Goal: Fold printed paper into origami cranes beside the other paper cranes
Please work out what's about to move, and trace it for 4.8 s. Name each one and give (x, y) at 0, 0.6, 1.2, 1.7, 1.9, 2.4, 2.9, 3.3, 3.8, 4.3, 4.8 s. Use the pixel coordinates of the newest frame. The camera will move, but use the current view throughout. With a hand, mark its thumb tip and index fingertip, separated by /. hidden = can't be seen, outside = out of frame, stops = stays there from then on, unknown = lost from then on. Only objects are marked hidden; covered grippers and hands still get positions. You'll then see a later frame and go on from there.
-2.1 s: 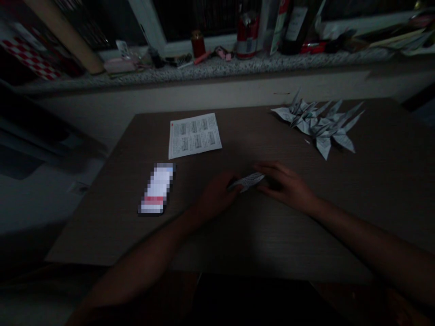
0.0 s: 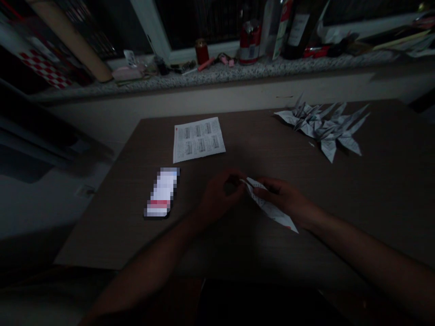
printed paper origami crane: (268, 204) (270, 206) (271, 203) (270, 203) (271, 203) (274, 206) (275, 205) (270, 206) (270, 208) (272, 207) (257, 189)
left hand: (244, 186)/(244, 180) (244, 188)/(247, 186) (250, 188)/(248, 187) (252, 188)/(249, 187) (253, 188)/(251, 189) (254, 189)/(253, 190) (255, 190)/(252, 192) (250, 187)/(249, 189) (252, 188)/(250, 190) (251, 188)/(250, 189) (238, 176)/(237, 180)
right hand: (252, 189)/(251, 193) (250, 191)/(252, 193) (252, 188)/(251, 184) (254, 187)/(253, 185) (254, 188)/(252, 184) (255, 185)/(255, 185) (254, 186)/(255, 186) (254, 186)/(252, 187) (253, 188)/(253, 190) (253, 188)/(254, 192) (261, 179)/(262, 177)

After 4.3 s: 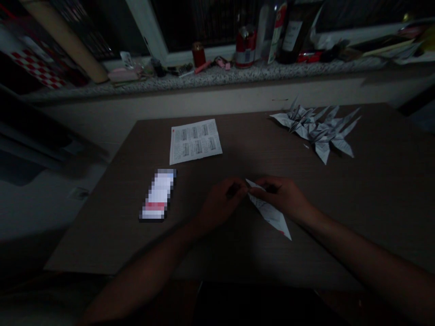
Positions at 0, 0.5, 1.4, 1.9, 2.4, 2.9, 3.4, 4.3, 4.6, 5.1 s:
printed paper origami crane: (268, 208) (253, 190) (253, 181) (252, 187) (255, 186) (253, 186) stops
left hand: (247, 189)/(247, 191) (235, 178)/(234, 182) (226, 169)/(232, 175) (245, 193)/(251, 182) (247, 188)/(243, 189) (240, 182)/(237, 186) (238, 181)/(236, 185) (241, 182)/(241, 189) stops
right hand: (249, 190)/(250, 193) (257, 181)/(259, 178) (259, 179)/(260, 184) (258, 181)/(258, 188) (260, 180)/(260, 186) (260, 177)/(263, 185) stops

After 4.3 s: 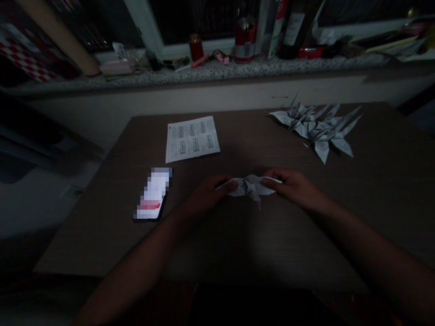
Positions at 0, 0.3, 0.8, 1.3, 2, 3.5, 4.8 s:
printed paper origami crane: (251, 187) (250, 185) (249, 186) (250, 191) (253, 186) (263, 175) (297, 143)
left hand: (238, 182)/(238, 189) (238, 181)/(238, 187) (237, 181)/(237, 189) (237, 182)/(238, 180) (234, 182)/(234, 173) (233, 180)/(234, 179) (235, 183)/(236, 183)
right hand: (259, 180)/(263, 187) (261, 179)/(264, 186) (260, 180)/(263, 186) (261, 188)/(254, 174) (259, 182)/(265, 182) (270, 172)/(272, 172) (286, 170)/(285, 169)

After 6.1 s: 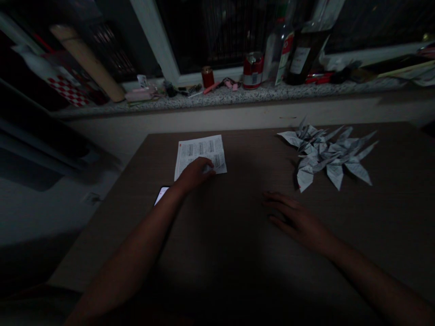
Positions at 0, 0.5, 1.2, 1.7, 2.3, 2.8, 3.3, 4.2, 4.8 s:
printed paper sheet with gray diagrams: (200, 156) (200, 157) (243, 194) (246, 209) (248, 211) (250, 203) (255, 198) stops
left hand: (213, 172)/(213, 167) (209, 164)/(210, 165) (229, 228)/(233, 226) (231, 240)/(237, 230) (220, 229)/(225, 212) (222, 229)/(228, 221) (219, 236)/(228, 227) (224, 226)/(229, 211) (217, 227)/(224, 220)
right hand: (272, 217)/(262, 205) (272, 217)/(262, 205) (281, 214)/(273, 204) (272, 234)/(260, 220) (272, 229)/(263, 216) (249, 239)/(237, 221) (251, 233)/(240, 214) stops

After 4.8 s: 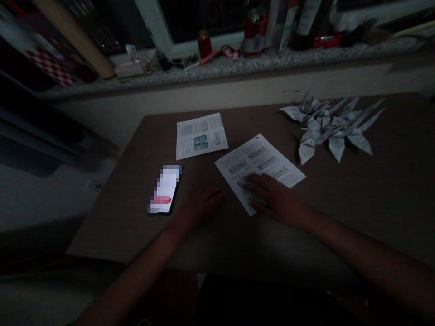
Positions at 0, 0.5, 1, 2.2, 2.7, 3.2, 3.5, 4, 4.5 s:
printed paper sheet with gray diagrams: (258, 171) (256, 174) (258, 179) (257, 181) (254, 179) (252, 181) (252, 185) (256, 189) (254, 204)
left hand: (219, 201)/(226, 195) (219, 192)/(222, 192) (249, 223)/(253, 194) (242, 184)/(237, 177) (239, 177)/(239, 170) (238, 180)/(241, 167) (243, 178)/(242, 174) (242, 184)/(241, 181) (254, 185)/(254, 184)
right hand: (253, 203)/(242, 187) (253, 202)/(241, 188) (277, 203)/(264, 186) (280, 180)/(279, 178) (273, 171)/(272, 166) (270, 175)/(268, 162) (270, 174)/(271, 165) (279, 166)/(276, 164) (271, 169)/(272, 170)

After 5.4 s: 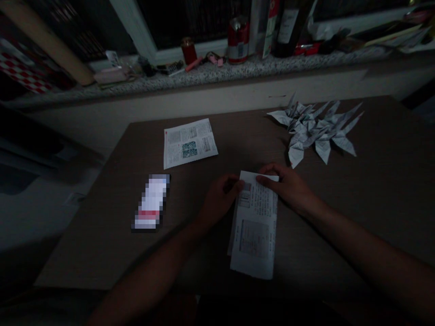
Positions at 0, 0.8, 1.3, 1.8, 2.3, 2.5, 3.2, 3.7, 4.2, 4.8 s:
printed paper sheet with gray diagrams: (255, 222) (255, 230) (257, 231) (257, 230) (252, 224) (252, 226) (254, 228) (248, 228) (252, 217) (255, 208)
left hand: (244, 182)/(244, 184) (239, 182)/(238, 186) (239, 183)/(240, 188) (239, 183)/(239, 187) (235, 179)/(234, 183) (235, 179)/(233, 182) (234, 179)/(234, 184) (233, 178)/(231, 183) (232, 176)/(231, 180) (234, 175)/(235, 177)
right hand: (256, 177)/(259, 177) (255, 181)/(256, 184) (256, 183)/(259, 184) (256, 182)/(259, 182) (259, 178)/(258, 184) (260, 179)/(258, 183) (263, 174)/(258, 181) (265, 174)/(262, 188) (260, 180)/(258, 188) (264, 170)/(265, 164)

